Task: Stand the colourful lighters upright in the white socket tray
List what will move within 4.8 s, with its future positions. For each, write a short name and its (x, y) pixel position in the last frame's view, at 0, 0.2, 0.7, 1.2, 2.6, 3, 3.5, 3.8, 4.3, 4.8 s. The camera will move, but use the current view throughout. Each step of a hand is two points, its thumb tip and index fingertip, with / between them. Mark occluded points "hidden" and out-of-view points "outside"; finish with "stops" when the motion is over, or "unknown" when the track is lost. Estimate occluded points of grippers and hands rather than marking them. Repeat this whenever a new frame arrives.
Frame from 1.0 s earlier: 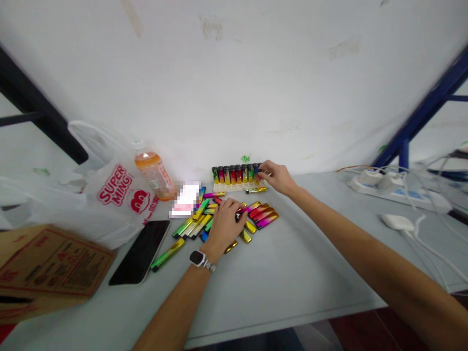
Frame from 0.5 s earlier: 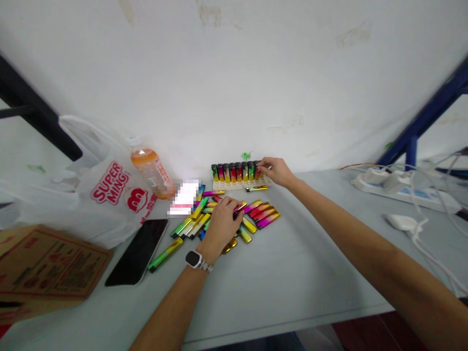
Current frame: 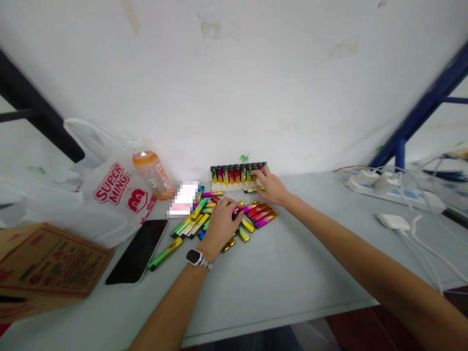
silver-gold lighter: (252, 190) (252, 190) (238, 192) (232, 205) (234, 208) (249, 197) (265, 185) (269, 171) (266, 170) hidden
left hand: (242, 211)/(243, 209) (242, 211)/(243, 209) (241, 196)/(236, 187) (243, 199)/(239, 215) (244, 205)/(236, 217) (244, 200)/(251, 203) (261, 208)/(255, 191) (261, 212)/(257, 203) (259, 213)/(257, 205) (255, 213)/(256, 207)
right hand: (258, 185)/(252, 174) (256, 195)/(251, 190) (238, 198)/(239, 199) (254, 207)/(249, 200) (248, 216)/(245, 212) (247, 200)/(248, 200) (269, 180)/(273, 178) (271, 167)/(270, 166) (266, 167)/(263, 163) (268, 178)/(265, 163)

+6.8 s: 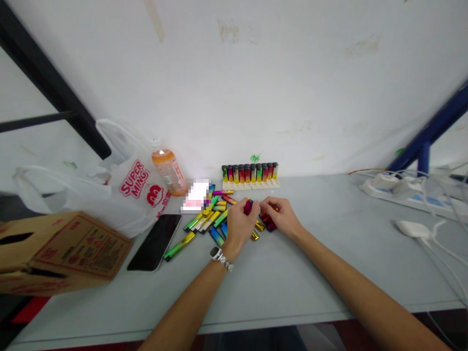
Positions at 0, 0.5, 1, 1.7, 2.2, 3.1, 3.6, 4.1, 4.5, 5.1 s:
magenta-gold lighter: (248, 207) (249, 207) (249, 207) (262, 196) (271, 188) (271, 173) stops
red-gold lighter: (274, 207) (274, 207) (274, 207) (274, 207) (274, 207) (270, 209) (266, 206) (261, 207) (255, 209) (251, 208)
left hand: (257, 201)/(251, 215) (257, 202)/(253, 215) (256, 204)/(253, 214) (264, 203)/(268, 204) (267, 204)/(261, 188) (268, 213)/(260, 213) (263, 205)/(260, 204) unknown
right hand: (260, 206)/(260, 213) (261, 207)/(261, 216) (260, 205)/(261, 216) (259, 199)/(265, 207) (279, 183)/(280, 181) (272, 171)/(268, 166) (275, 178)/(272, 161) (270, 194)/(266, 191) (270, 197)/(265, 195) (271, 195)/(265, 195)

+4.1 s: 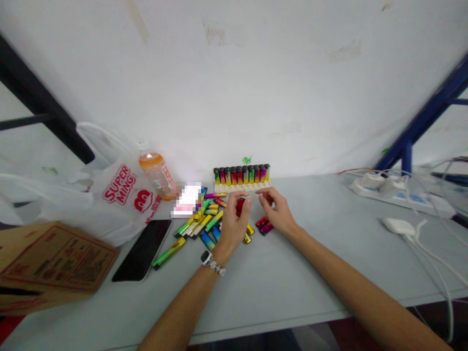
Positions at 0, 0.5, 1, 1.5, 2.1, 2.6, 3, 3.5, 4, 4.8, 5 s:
red-gold lighter: (252, 210) (246, 212) (242, 211) (242, 211) (271, 211) (273, 175) (270, 173) stops
red-gold lighter: (262, 222) (262, 222) (262, 222) (262, 222) (262, 222) (262, 222) (262, 222) (262, 222) (262, 222) (258, 210) (255, 207)
right hand: (261, 197)/(257, 194) (262, 199)/(256, 198) (262, 198)/(256, 198) (260, 199)/(255, 200) (259, 206)/(262, 209) (275, 171)/(277, 171) (272, 170)/(271, 171) (272, 170)/(269, 172) (270, 179)/(269, 165) (252, 204)/(253, 201) (254, 210)/(255, 204)

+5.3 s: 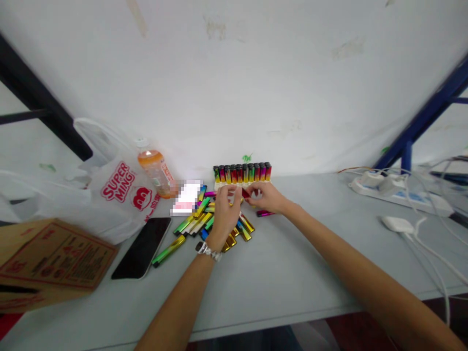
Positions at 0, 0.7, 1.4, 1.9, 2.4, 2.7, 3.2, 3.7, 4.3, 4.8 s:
red-gold lighter: (245, 194) (242, 204) (238, 206) (241, 206) (232, 204) (218, 179) (219, 180) stops
pink-gold lighter: hidden hidden hidden hidden hidden (231, 208) (230, 209) (230, 209) (238, 200) (257, 203)
left hand: (240, 190)/(240, 191) (242, 188)/(252, 206) (231, 188)/(244, 214) (239, 197)/(242, 213) unknown
right hand: (247, 200)/(247, 199) (253, 201)/(248, 190) (252, 201)/(248, 206) (250, 202)/(246, 207) (233, 196)/(233, 194) (219, 175)/(219, 174) (217, 174)/(216, 175) (229, 189)/(219, 183) (236, 205)/(236, 202) (255, 189)/(255, 207)

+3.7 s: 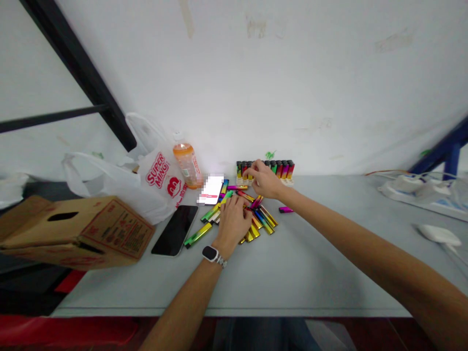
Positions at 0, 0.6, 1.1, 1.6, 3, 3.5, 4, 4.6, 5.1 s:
pink-gold lighter: (257, 203) (265, 193) (286, 196) hidden (266, 181) (239, 173) stops
magenta-gold lighter: (287, 209) (287, 209) (287, 209) (287, 209) (287, 209) (287, 209) (287, 209) (278, 204) (271, 200)
left hand: (246, 209)/(249, 206) (245, 207)/(248, 207) (259, 196)/(263, 197) (255, 201)/(259, 202) (257, 205)/(260, 207) stops
right hand: (255, 182)/(245, 176) (262, 197)/(261, 195) (284, 182)/(283, 200) unknown

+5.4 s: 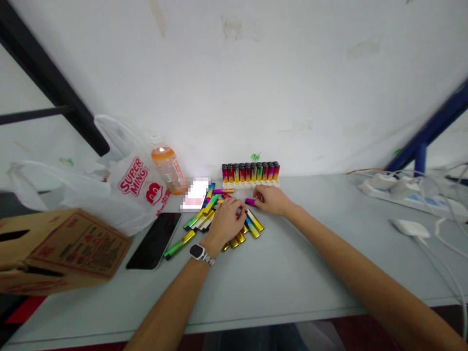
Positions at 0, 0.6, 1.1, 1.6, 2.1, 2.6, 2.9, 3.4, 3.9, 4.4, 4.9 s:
magenta-gold lighter: (252, 202) (257, 195) (269, 193) (270, 196) (269, 196) (267, 190) (259, 178) (248, 173) stops
silver-gold lighter: (255, 221) (255, 221) (255, 221) (255, 221) (255, 221) (255, 221) (255, 221) (255, 221) (255, 221) (265, 214) (265, 208)
blue-gold lighter: (252, 227) (252, 227) (252, 227) (252, 227) (252, 227) (252, 227) (251, 225) (251, 226) (249, 225) (252, 217) (252, 217)
left hand: (243, 210)/(246, 211) (243, 210)/(247, 211) (244, 211)/(248, 212) (244, 211)/(248, 212) (244, 211)/(248, 212) (246, 211)/(248, 212) (250, 213)/(250, 213) (249, 214)/(249, 213) (259, 232)/(249, 211) (259, 220)/(249, 204) (252, 210)/(248, 208)
right hand: (256, 202)/(255, 198) (257, 202)/(258, 200) (261, 190)/(264, 203) (261, 193)/(265, 205) (263, 195)/(265, 205) (260, 191)/(259, 190) (253, 180)/(253, 176) (247, 173)/(246, 171) (250, 179)/(247, 168) (260, 214)/(264, 213) unknown

